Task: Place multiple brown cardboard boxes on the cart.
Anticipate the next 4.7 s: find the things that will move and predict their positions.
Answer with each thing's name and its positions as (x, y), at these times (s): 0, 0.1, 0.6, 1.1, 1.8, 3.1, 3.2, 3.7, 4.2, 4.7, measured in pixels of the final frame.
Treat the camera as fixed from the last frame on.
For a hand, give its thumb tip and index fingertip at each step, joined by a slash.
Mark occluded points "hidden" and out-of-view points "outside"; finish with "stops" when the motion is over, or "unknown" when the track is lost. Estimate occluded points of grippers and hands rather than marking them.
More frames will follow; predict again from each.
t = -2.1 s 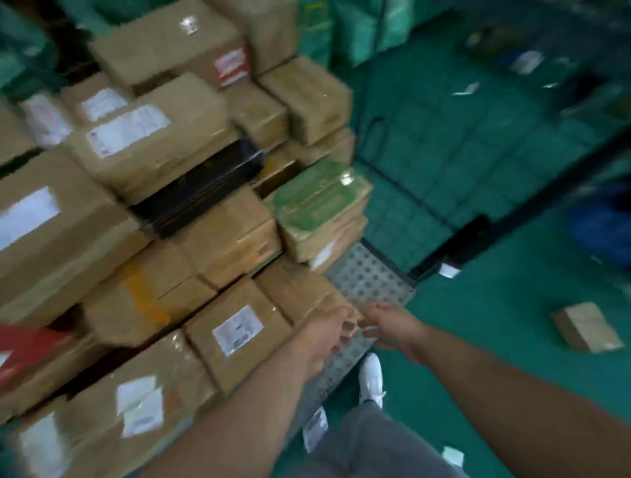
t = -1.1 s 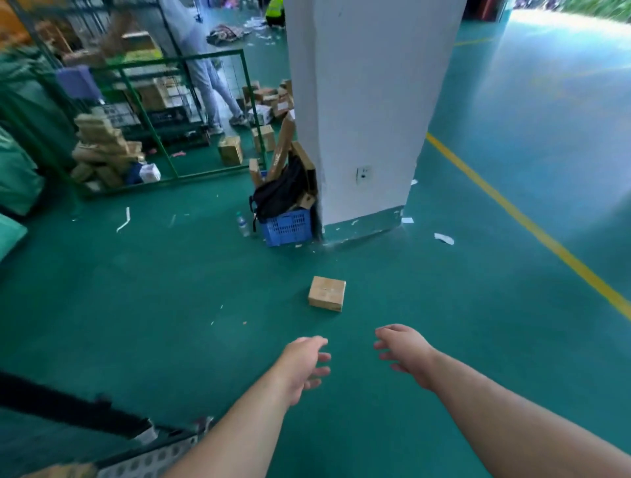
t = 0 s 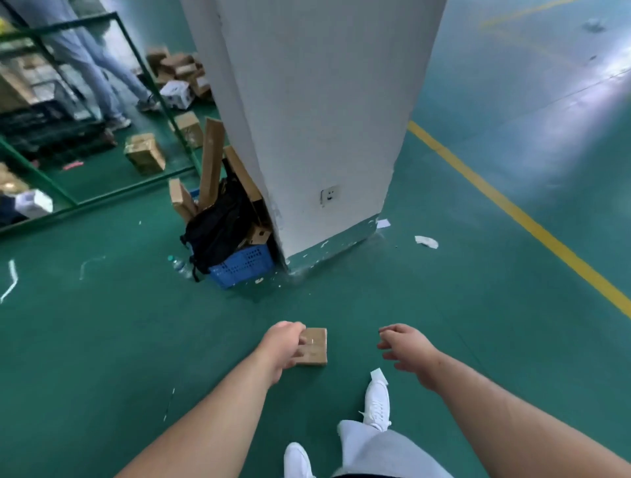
small brown cardboard box: (311, 346) (311, 346) (311, 346) (311, 346) (302, 339) outside outside hidden hidden outside
left hand: (300, 328)/(305, 332) (295, 320)/(299, 325) (283, 309)/(287, 313) (288, 342)/(282, 343) (283, 342)/(277, 339) outside outside unknown
right hand: (387, 336)/(379, 335) (381, 323)/(374, 324) (345, 294)/(340, 294) (325, 326)/(326, 320) (315, 332)/(320, 315) outside outside unknown

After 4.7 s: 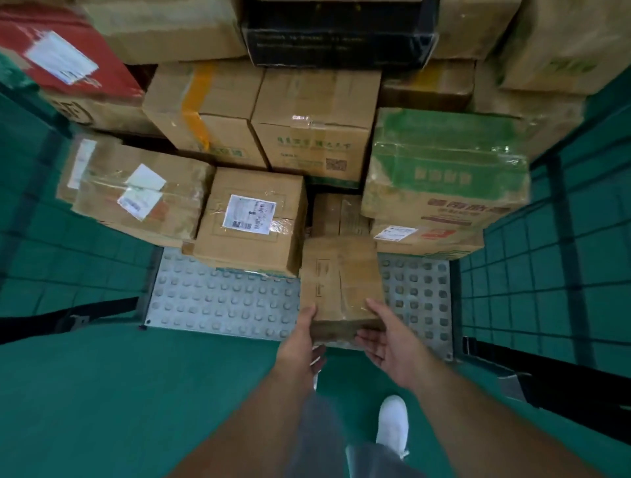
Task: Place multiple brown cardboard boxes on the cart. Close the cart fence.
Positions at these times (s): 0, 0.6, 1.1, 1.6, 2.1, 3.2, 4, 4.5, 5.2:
small brown cardboard box: (341, 286) (336, 227) (335, 237) stops
black strap with metal tongue: (35, 326) (35, 326) (35, 326) (35, 326) (35, 326) (19, 231) (114, 238) (130, 233) (94, 228)
black strap with buckle: (562, 382) (562, 382) (562, 382) (562, 382) (562, 382) (562, 382) (562, 382) outside outside
left hand: (317, 305)/(319, 323) (309, 260)/(313, 260) (281, 284)/(285, 281) (225, 345)/(233, 345) outside outside (176, 380)/(191, 363) (194, 357)/(228, 348) (174, 362)/(206, 331)
right hand: (365, 302)/(358, 315) (346, 243)/(351, 263) (334, 279)/(338, 280) (262, 344)/(253, 351) outside outside outside outside outside

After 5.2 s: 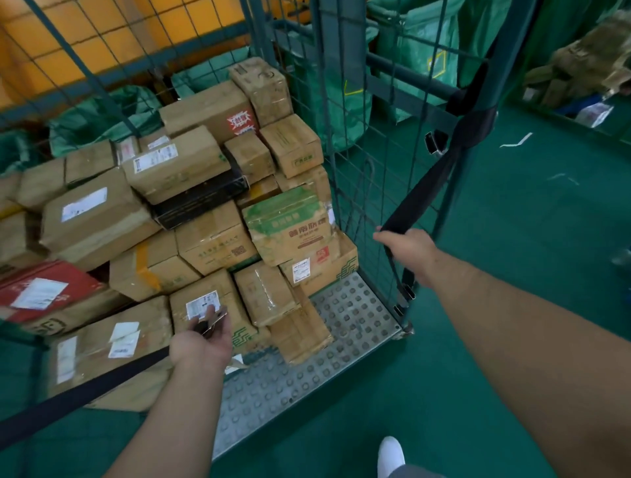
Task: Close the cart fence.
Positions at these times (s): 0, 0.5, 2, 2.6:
black strap with metal tongue: (99, 386) outside outside outside
black strap with buckle: (422, 195) (333, 197) (284, 197) (364, 282)
left hand: (195, 331)/(203, 313) (44, 263)/(81, 253) outside/(38, 264) (223, 419)/(250, 437)
right hand: (373, 232)/(382, 232) (163, 246)/(151, 230) (50, 262)/(54, 263) (252, 409)/(263, 432)

